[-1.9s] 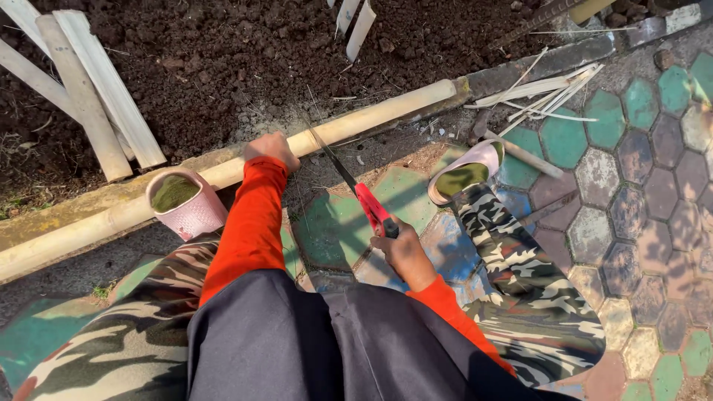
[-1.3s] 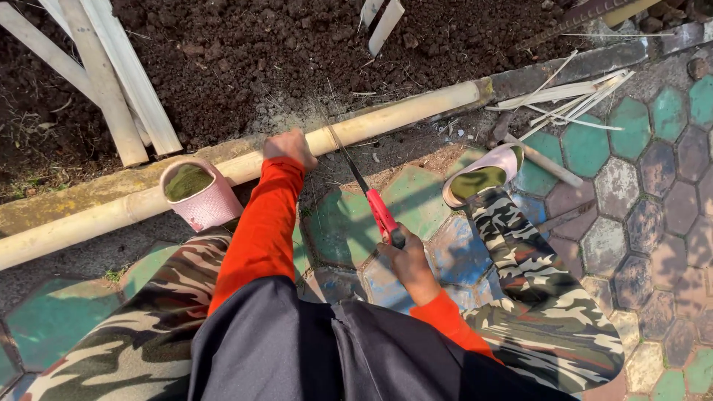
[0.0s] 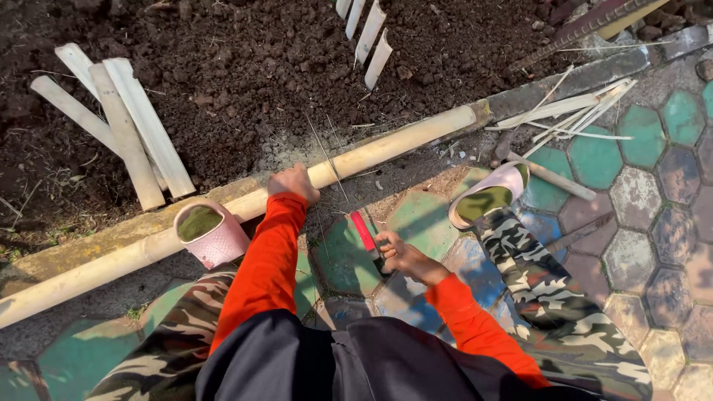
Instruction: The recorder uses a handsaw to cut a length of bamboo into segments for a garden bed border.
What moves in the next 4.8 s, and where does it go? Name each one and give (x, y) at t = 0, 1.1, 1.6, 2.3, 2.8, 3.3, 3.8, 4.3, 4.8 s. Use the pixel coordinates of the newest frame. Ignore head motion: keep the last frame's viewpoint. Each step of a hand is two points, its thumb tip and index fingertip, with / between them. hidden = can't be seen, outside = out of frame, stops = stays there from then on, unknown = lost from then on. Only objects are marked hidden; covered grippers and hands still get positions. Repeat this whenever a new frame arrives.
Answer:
red-handled handsaw: (353, 213) (357, 211) (357, 211) (357, 211) (357, 211) (357, 211) (357, 211) (363, 214) (372, 205)
long bamboo pole: (245, 207) (252, 204) (235, 200) (242, 201) (245, 199) (255, 202) stops
left hand: (311, 192)/(299, 183) (316, 189)/(302, 179) (304, 201)/(293, 168) (295, 182)/(286, 165) (295, 172)/(293, 169) (305, 162)/(300, 175) (310, 164)/(301, 182) (311, 163)/(300, 189) (308, 160)/(302, 181)
right hand: (385, 260)/(381, 239) (424, 115)/(408, 115) unknown

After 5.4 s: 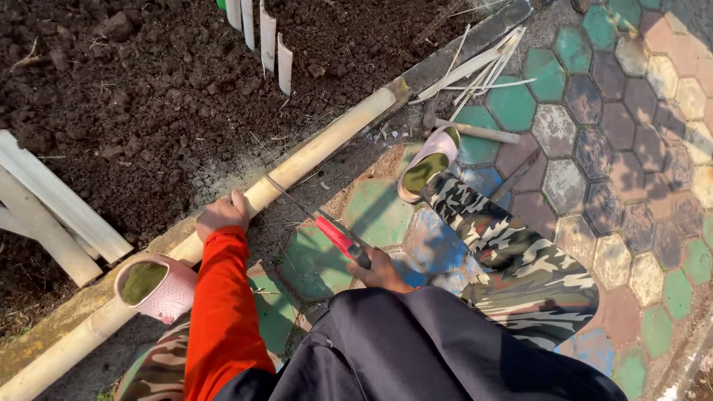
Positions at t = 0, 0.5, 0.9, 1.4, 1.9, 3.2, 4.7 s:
red-handled handsaw: (319, 219) (333, 233) (326, 229) (345, 253) (317, 232) (284, 197) (312, 222)
left hand: (236, 191)/(235, 215) (238, 196)/(237, 228) (263, 210)/(239, 219) (250, 225)/(241, 214) (243, 228)/(233, 222) (241, 221)/(227, 213) (236, 219)/(228, 212)
right hand: (343, 264)/(347, 253) (359, 285)/(367, 276) (356, 280)/(364, 275) (378, 300)/(386, 299) (349, 279)/(354, 277) (321, 245)/(327, 244) (340, 261)/(348, 262)

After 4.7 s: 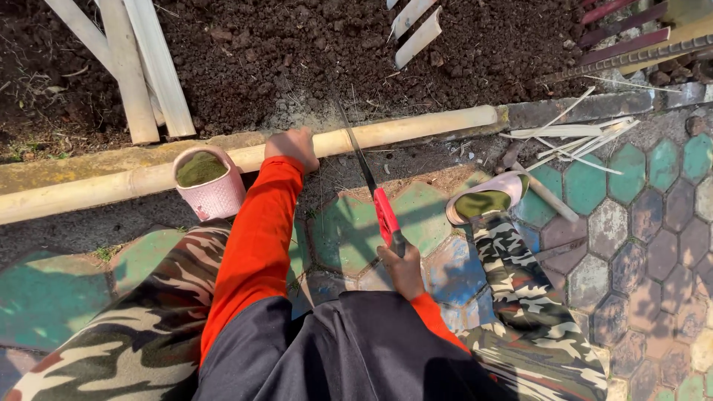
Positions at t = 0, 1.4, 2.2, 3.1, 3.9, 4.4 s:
red-handled handsaw: (377, 190) (376, 184) (354, 130) (353, 126) (376, 182) (379, 189)
left hand: (303, 153)/(297, 142) (307, 155)/(301, 139) (303, 150)/(302, 138) (305, 149)/(304, 138) (311, 166)/(302, 150) (312, 165)/(304, 151)
right hand: (378, 237)/(384, 242) (377, 233)/(380, 231) (362, 192)/(366, 195) (362, 189)/(366, 191) (379, 244)/(382, 237) (382, 248)/(388, 251)

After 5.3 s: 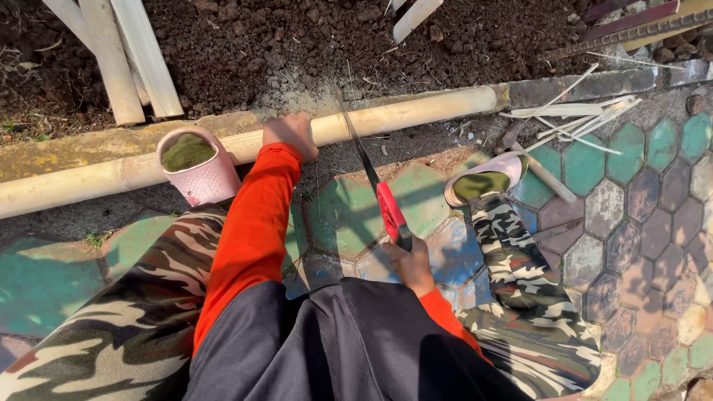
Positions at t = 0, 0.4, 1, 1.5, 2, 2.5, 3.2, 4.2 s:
red-handled handsaw: (380, 185) (379, 177) (374, 158) (362, 139) (357, 126) (359, 127) (388, 193) (384, 198)
long bamboo pole: (243, 147) (245, 148) (249, 148) (247, 154) (246, 152) (248, 150) (250, 159) (244, 154)
right hand: (383, 240)/(390, 240) (383, 231)/(386, 234) (379, 220)/(384, 224) (372, 202)/(379, 208) (367, 189)/(371, 193) (367, 189)/(369, 191) (389, 244)/(394, 244) (388, 253)/(394, 253)

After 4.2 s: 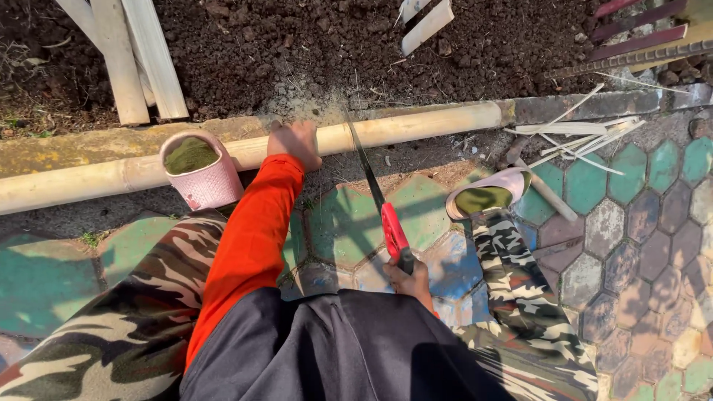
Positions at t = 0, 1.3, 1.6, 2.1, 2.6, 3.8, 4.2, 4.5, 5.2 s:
red-handled handsaw: (385, 205) (377, 166) (364, 143) (368, 134) (366, 134) (386, 197) (384, 173) (367, 127) (385, 182)
right hand: (387, 261)/(392, 262) (380, 232)/(385, 234) (371, 205)/(376, 209) (370, 195)/(373, 200) (372, 197)/(376, 201) (387, 250)/(391, 246) (384, 225)/(390, 228) (368, 190)/(372, 195) (386, 235)/(390, 236)

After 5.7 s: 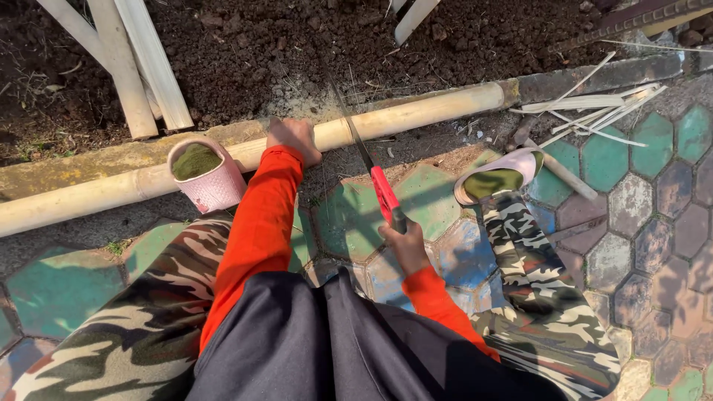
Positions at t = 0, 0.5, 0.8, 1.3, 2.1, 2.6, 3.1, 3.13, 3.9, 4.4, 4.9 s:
red-handled handsaw: (374, 169) (363, 153) (366, 145) (364, 154) (362, 169) (371, 172) (364, 170) (363, 162) (361, 155) (366, 165) (367, 173)
long bamboo pole: (246, 156) (240, 153) (239, 149) (240, 151) (231, 146) (238, 145) (238, 150) (239, 151) (238, 148) (241, 154) (241, 156)
left hand: (308, 150)/(303, 142) (310, 144)/(304, 136) (304, 146)/(296, 142) (303, 144)/(296, 140) (322, 145)/(305, 130) (322, 149)/(301, 136) stops
right hand: (380, 222)/(384, 225) (377, 209)/(382, 212) (373, 211)/(379, 212) (372, 214)/(377, 213) (368, 217)/(376, 216) (376, 227)/(380, 226) (372, 220)/(376, 217) (369, 210)/(373, 208) (366, 210)/(372, 210) (370, 213)/(374, 214) (371, 224)/(376, 226)

